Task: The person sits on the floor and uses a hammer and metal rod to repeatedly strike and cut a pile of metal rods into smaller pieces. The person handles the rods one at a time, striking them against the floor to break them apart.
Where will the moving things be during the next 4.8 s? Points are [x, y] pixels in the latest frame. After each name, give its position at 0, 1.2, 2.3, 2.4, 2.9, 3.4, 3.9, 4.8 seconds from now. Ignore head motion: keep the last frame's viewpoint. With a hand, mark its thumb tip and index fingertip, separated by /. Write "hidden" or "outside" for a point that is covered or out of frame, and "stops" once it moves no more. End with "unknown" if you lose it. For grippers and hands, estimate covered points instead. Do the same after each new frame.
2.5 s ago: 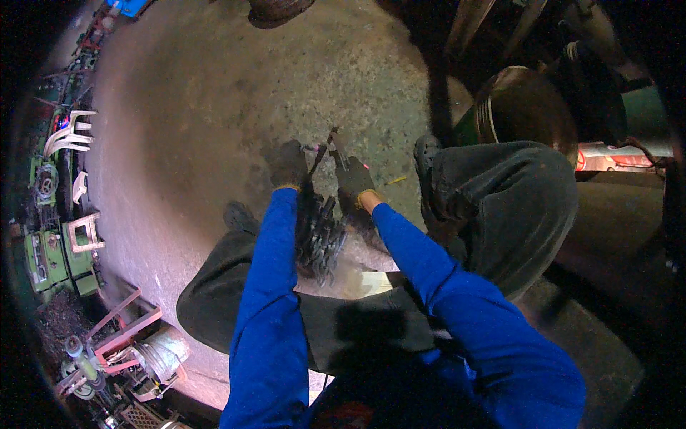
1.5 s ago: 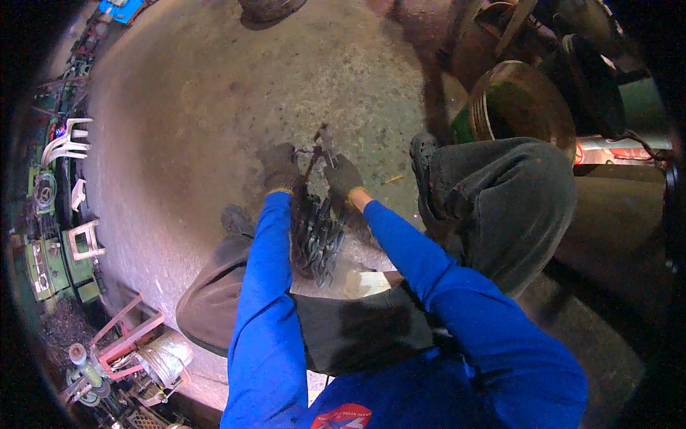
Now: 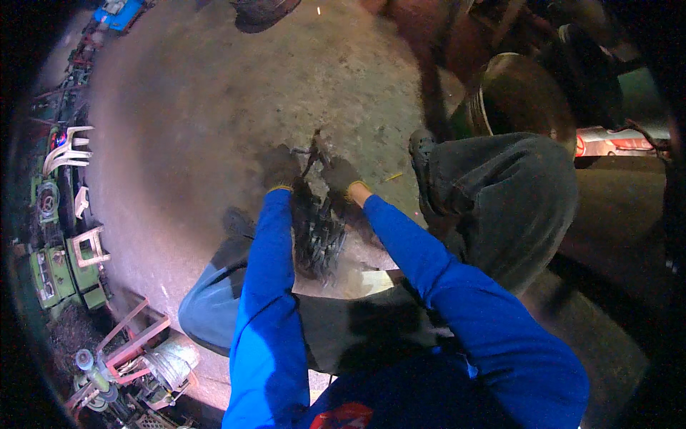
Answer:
small metal-handled hammer: [323, 150] [318, 157] [328, 136] [323, 137] [323, 155] [329, 152] [320, 163] [334, 159]

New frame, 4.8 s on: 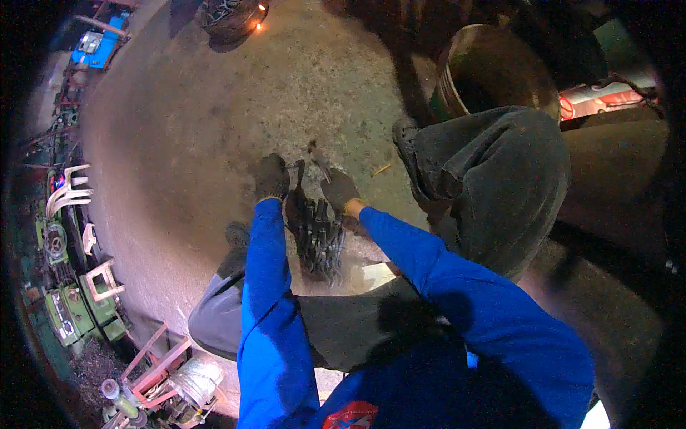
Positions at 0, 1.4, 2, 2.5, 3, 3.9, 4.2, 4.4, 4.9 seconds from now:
small metal-handled hammer: [320, 162] [298, 167] [292, 155] [299, 155] [297, 170] [290, 175] [299, 168] [282, 164] [305, 154]
bent dark metal rod: [292, 166] [281, 171] [278, 172] [281, 169] [277, 172] [274, 181] [285, 179] [271, 181] [288, 169]
left hand: [282, 165]/[279, 163] [276, 182]/[265, 174] [269, 170]/[259, 175] [279, 180]/[269, 177] [276, 175]/[274, 174] [275, 189]/[273, 185] [281, 188]/[273, 182] [272, 181]/[266, 180] [280, 171]/[276, 168]
right hand: [320, 180]/[325, 168] [301, 182]/[306, 178] [297, 173]/[303, 171] [300, 178]/[305, 175] [305, 180]/[310, 177] [301, 184]/[306, 179] [303, 181]/[309, 176] [293, 181]/[302, 175] [306, 174]/[313, 169]

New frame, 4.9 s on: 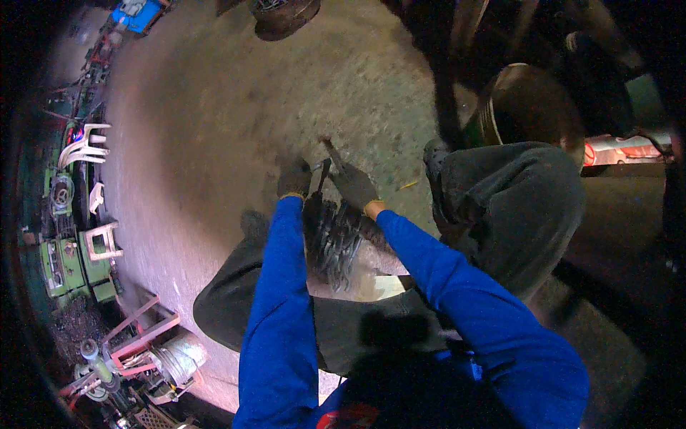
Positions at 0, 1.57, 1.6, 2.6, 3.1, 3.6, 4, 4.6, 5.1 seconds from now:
small metal-handled hammer: [336, 158] [337, 158] [336, 159] [341, 164] [341, 181] [344, 175] [353, 186] [345, 173] [350, 165]
bent dark metal rod: [315, 169] [319, 170] [318, 172] [321, 171] [320, 178] [325, 182] [329, 179] [326, 185] [331, 189]
left hand: [308, 170]/[303, 166] [309, 174]/[309, 164] [308, 176]/[308, 166] [310, 174]/[312, 171] [310, 181]/[313, 173] [299, 169]/[289, 154] [304, 175]/[292, 158] [314, 180]/[310, 180] [323, 190]/[320, 188]
right hand: [334, 177]/[340, 174] [337, 179]/[345, 180] [336, 177]/[343, 178] [338, 182]/[347, 182] [346, 192]/[352, 190] [343, 189]/[354, 187] [347, 197]/[357, 198] [342, 191]/[350, 189] [342, 193]/[353, 189]

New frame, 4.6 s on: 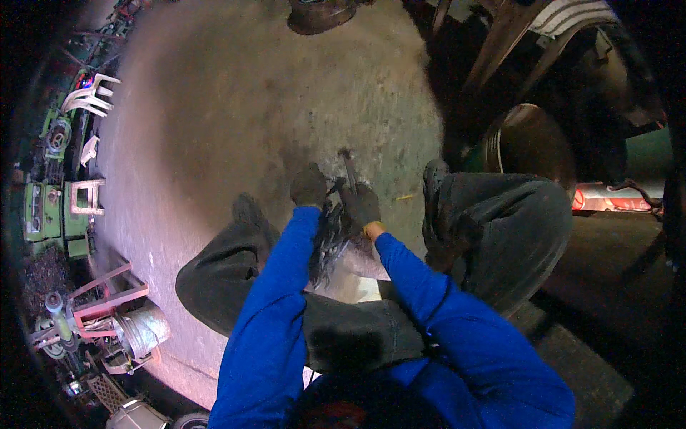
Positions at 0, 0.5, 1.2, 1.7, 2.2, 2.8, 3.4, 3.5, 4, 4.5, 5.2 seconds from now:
small metal-handled hammer: [350, 172] [357, 165] [394, 182] [393, 181] [380, 184] [376, 190] [416, 203] [418, 221] [418, 224] [386, 185] [386, 185]
left hand: [318, 173]/[314, 171] [326, 184]/[323, 182] [304, 227]/[302, 222] [303, 245]/[304, 242] [309, 203]/[309, 199] [301, 208]/[299, 206] [300, 197]/[298, 194] [294, 201]/[292, 198] [298, 196]/[296, 193] stops
right hand: [344, 189]/[351, 189] [344, 191]/[354, 189] [380, 189]/[381, 195] [375, 198]/[379, 199] [371, 203]/[384, 206] [371, 205]/[374, 206] [417, 177]/[421, 176] [418, 190]/[422, 189] [423, 203]/[423, 201] [407, 186]/[414, 185] [405, 184]/[411, 181]

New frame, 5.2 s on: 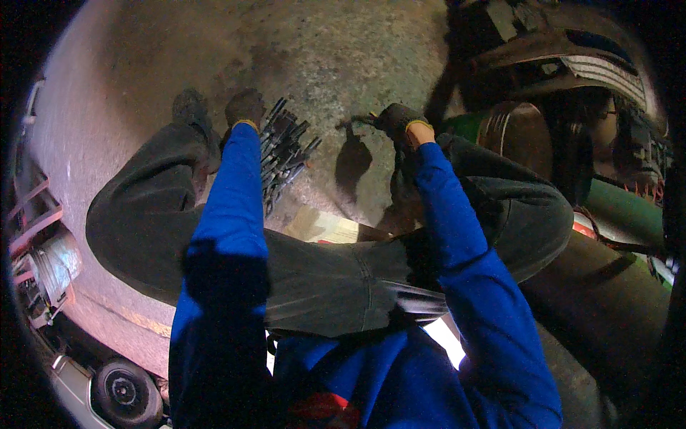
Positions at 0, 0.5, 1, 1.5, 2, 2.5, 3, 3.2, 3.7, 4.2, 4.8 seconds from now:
small metal-handled hammer: [361, 120] [380, 135] [366, 119] [355, 107] [374, 141] [373, 131] [366, 132] [369, 94] [350, 113] [351, 107] [413, 60]
left hand: [262, 105]/[257, 100] [260, 109]/[256, 103] [261, 109]/[258, 104] [265, 103]/[262, 101] [264, 108]/[260, 104] [262, 108]/[258, 106] [265, 55]/[260, 52] [264, 27]/[253, 18] [203, 50]/[199, 38] [202, 51]/[200, 40] [200, 42]/[199, 27]
right hand: [383, 126]/[389, 125] [399, 127]/[403, 127] [394, 120]/[402, 118] [376, 117]/[384, 115] [379, 132]/[386, 126] [384, 127]/[392, 123] [372, 132]/[383, 141] [359, 114]/[370, 124] [352, 132]/[361, 129] [352, 123]/[363, 126] [402, 72]/[411, 78]

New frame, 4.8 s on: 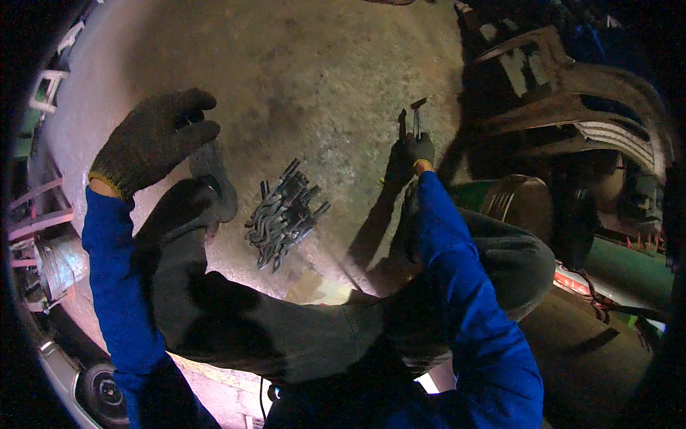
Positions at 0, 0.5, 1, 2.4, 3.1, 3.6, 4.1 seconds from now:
small metal-handled hammer: [417, 120] [408, 124] [409, 125] [339, 164] [336, 161] [330, 155] [339, 147]
right hand: [405, 133]/[414, 138] [402, 139]/[412, 144] [402, 141]/[411, 145] [347, 181]/[355, 174] [345, 178]/[355, 173] [336, 172]/[347, 166] [345, 166]/[355, 162]

